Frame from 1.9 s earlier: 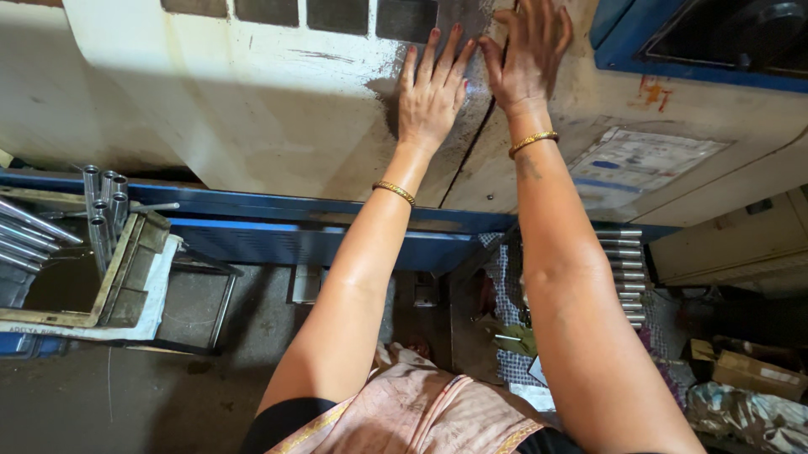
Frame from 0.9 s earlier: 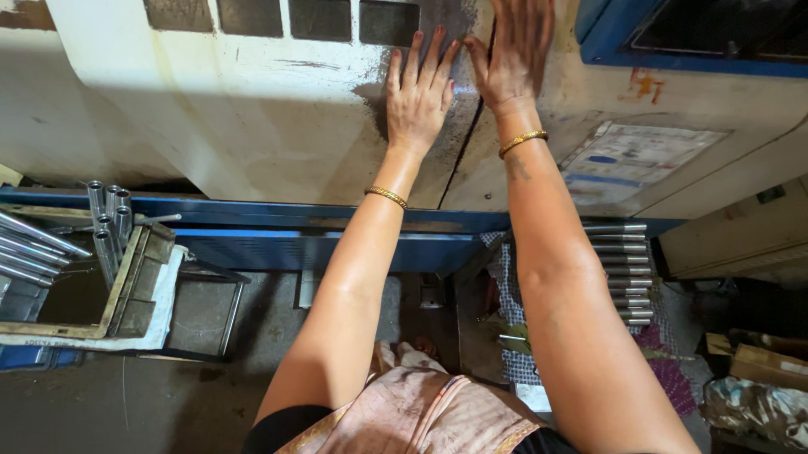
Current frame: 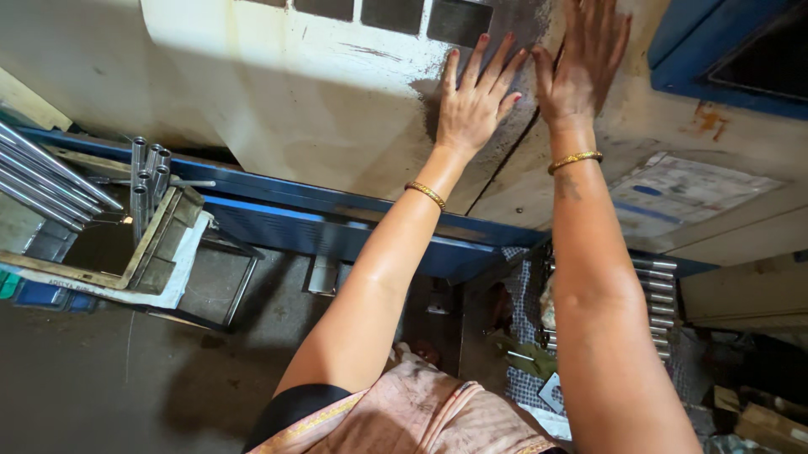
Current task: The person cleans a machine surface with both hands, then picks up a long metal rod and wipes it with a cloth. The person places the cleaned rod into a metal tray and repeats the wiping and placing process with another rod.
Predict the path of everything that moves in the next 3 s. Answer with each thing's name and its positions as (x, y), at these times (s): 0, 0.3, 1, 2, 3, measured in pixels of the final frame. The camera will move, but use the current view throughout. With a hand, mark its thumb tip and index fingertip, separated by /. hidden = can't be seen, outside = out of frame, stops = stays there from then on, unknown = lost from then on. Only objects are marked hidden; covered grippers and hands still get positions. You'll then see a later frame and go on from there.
right hand: (530, 44)/outside (538, 56)/outside (532, 55)/(551, 13) (533, 54)/(550, 14) (537, 59)/(553, 33)

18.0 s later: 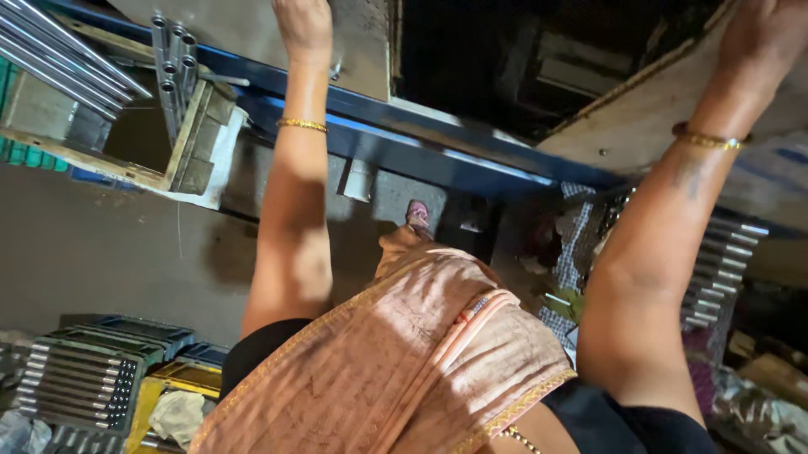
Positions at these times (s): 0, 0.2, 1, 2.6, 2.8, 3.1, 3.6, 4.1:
cream sliding machine door with windows: hidden (245, 22) (224, 9) stops
shiny machined steel rod: hidden hidden outside (538, 38) (531, 71) (543, 144) (569, 245) (598, 323)

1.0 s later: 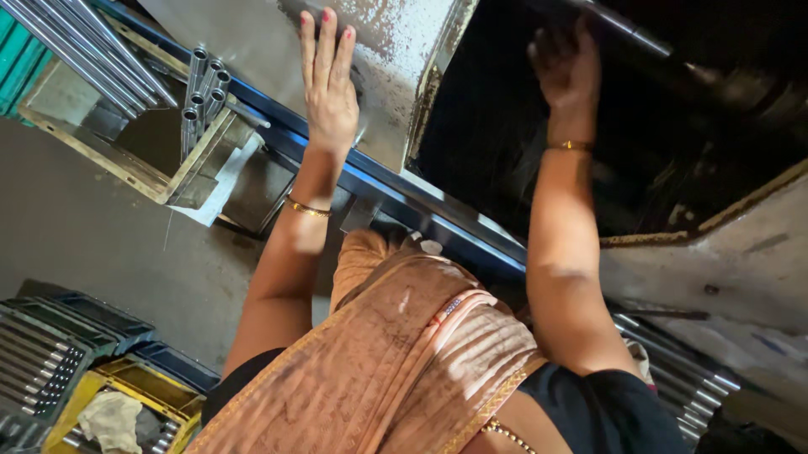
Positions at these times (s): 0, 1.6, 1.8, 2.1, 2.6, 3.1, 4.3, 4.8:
shiny machined steel rod: (619, 25) (553, 147) (541, 177) (538, 247) (544, 349) (558, 431) (550, 441) outside
right hand: (592, 1)/outside (539, 130)/(552, 117) (530, 163)/(545, 151) (519, 231)/(540, 217) (538, 326)/(543, 321) (554, 400)/(545, 394) (537, 412)/(519, 425) (588, 394)/(568, 381)

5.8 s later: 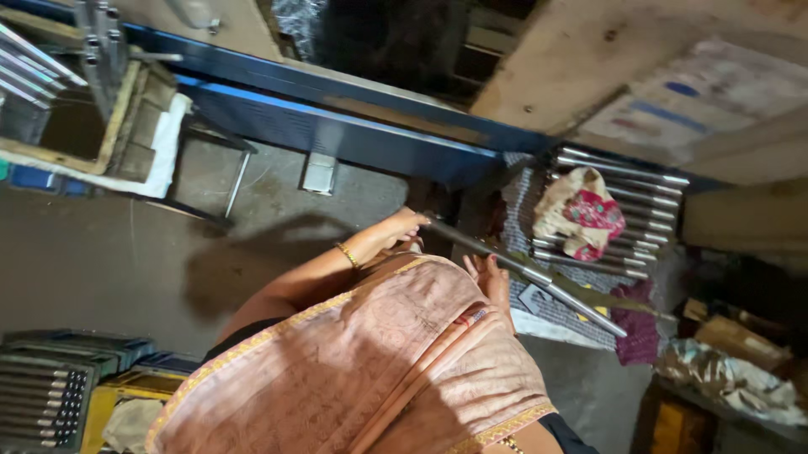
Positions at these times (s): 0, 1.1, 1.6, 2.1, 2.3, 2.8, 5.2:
cream sliding machine door with windows: (202, 23) (202, 23) (202, 23) (202, 23) (202, 23) (202, 23) (144, 3)
dark steel rod with bright end: (486, 250) (484, 1) outside outside outside outside hidden
left hand: (436, 217)/(428, 224) (285, 6)/outside outside outside outside outside outside
right hand: (492, 245)/(491, 240) (491, 22)/(522, 4) outside outside outside outside unknown

